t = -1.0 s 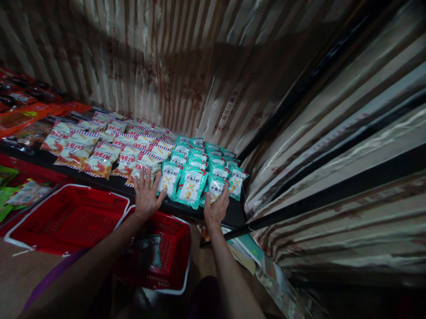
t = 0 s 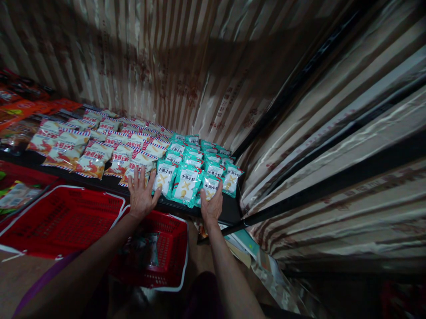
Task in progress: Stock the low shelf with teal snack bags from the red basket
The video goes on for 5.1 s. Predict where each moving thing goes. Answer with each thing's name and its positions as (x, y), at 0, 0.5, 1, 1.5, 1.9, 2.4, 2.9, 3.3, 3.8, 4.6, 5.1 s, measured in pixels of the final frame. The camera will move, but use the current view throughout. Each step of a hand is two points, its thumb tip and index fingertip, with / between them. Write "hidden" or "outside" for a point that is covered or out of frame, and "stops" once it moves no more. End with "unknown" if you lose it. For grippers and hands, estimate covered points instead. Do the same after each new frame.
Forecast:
left hand: (159, 187)/(155, 172) (160, 188)/(156, 172) (160, 188)/(156, 172) (163, 189)/(162, 174) (163, 189)/(162, 174) (163, 189)/(162, 173) (165, 190)/(163, 174) stops
right hand: (203, 190)/(221, 183) (204, 191)/(222, 184) (203, 193)/(225, 185) (202, 192)/(213, 182) stops

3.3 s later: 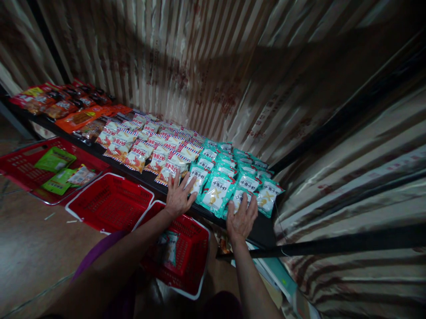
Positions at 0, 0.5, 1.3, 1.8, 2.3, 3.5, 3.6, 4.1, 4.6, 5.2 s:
teal snack bag: (240, 201) (239, 201) (244, 200) (241, 200) (242, 201) (235, 211) stops

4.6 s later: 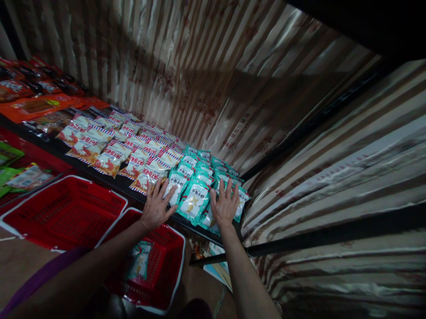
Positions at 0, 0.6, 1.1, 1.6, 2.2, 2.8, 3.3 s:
left hand: (176, 205)/(176, 187) (177, 205)/(176, 187) (177, 203)/(177, 187) (183, 202)/(187, 185) (201, 188)/(205, 176) stops
right hand: (212, 191)/(220, 180) (210, 191)/(218, 182) (211, 191)/(218, 182) (214, 203)/(220, 192) (212, 191)/(219, 183) (215, 190)/(222, 182) (212, 188)/(218, 181)

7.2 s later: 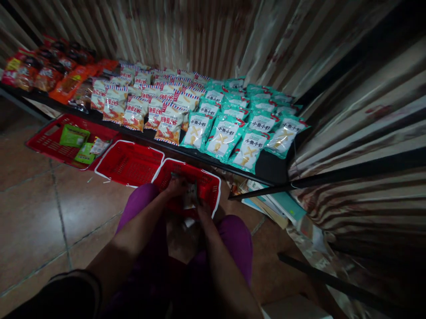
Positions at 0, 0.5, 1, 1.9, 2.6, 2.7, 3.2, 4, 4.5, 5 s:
teal snack bag: (190, 197) (193, 205) (192, 210) (201, 210) (196, 205) (195, 204) (197, 205) (195, 206) (195, 200) (195, 205)
left hand: (188, 187)/(188, 185) (183, 190)/(183, 191) (181, 191)/(180, 192) (198, 209)/(194, 205) (189, 195)/(186, 198) (189, 195)/(186, 199) (190, 198)/(187, 201) (189, 198)/(187, 200) (186, 192)/(182, 186) (184, 193)/(187, 190)

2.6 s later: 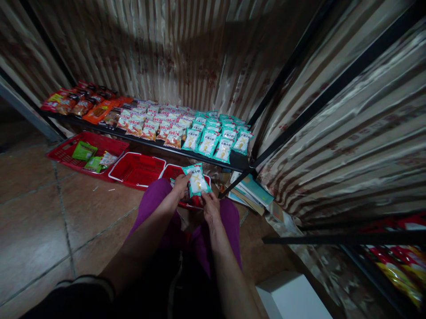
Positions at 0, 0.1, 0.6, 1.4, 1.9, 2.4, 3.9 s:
left hand: (193, 172)/(191, 177) (193, 172)/(191, 177) (195, 171)/(192, 175) (194, 171)/(193, 174) (191, 171)/(188, 170) (192, 166)/(192, 168) (185, 165)/(185, 169)

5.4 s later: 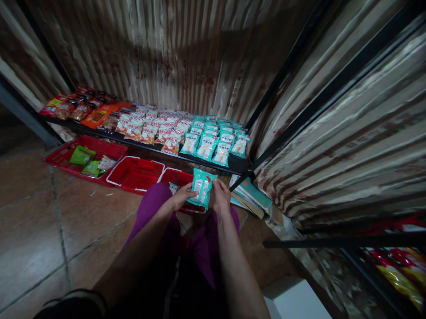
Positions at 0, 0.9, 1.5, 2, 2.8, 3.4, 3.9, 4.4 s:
teal snack bag: (202, 188) (193, 182) (194, 181) (196, 180) (199, 183) (204, 185) (197, 190) (196, 195)
left hand: (200, 194)/(200, 186) (193, 185)/(193, 182) (193, 182)/(194, 181) (195, 186)/(194, 180) (195, 184)/(196, 180) (192, 182)/(192, 181) (191, 175)/(190, 180) (195, 179)/(193, 184)
right hand: (214, 179)/(214, 178) (198, 192)/(202, 184) (198, 195)/(202, 183) (201, 195)/(207, 181) (200, 190)/(204, 182) (204, 192)/(208, 185) (201, 196)/(200, 189) (206, 189)/(204, 187)

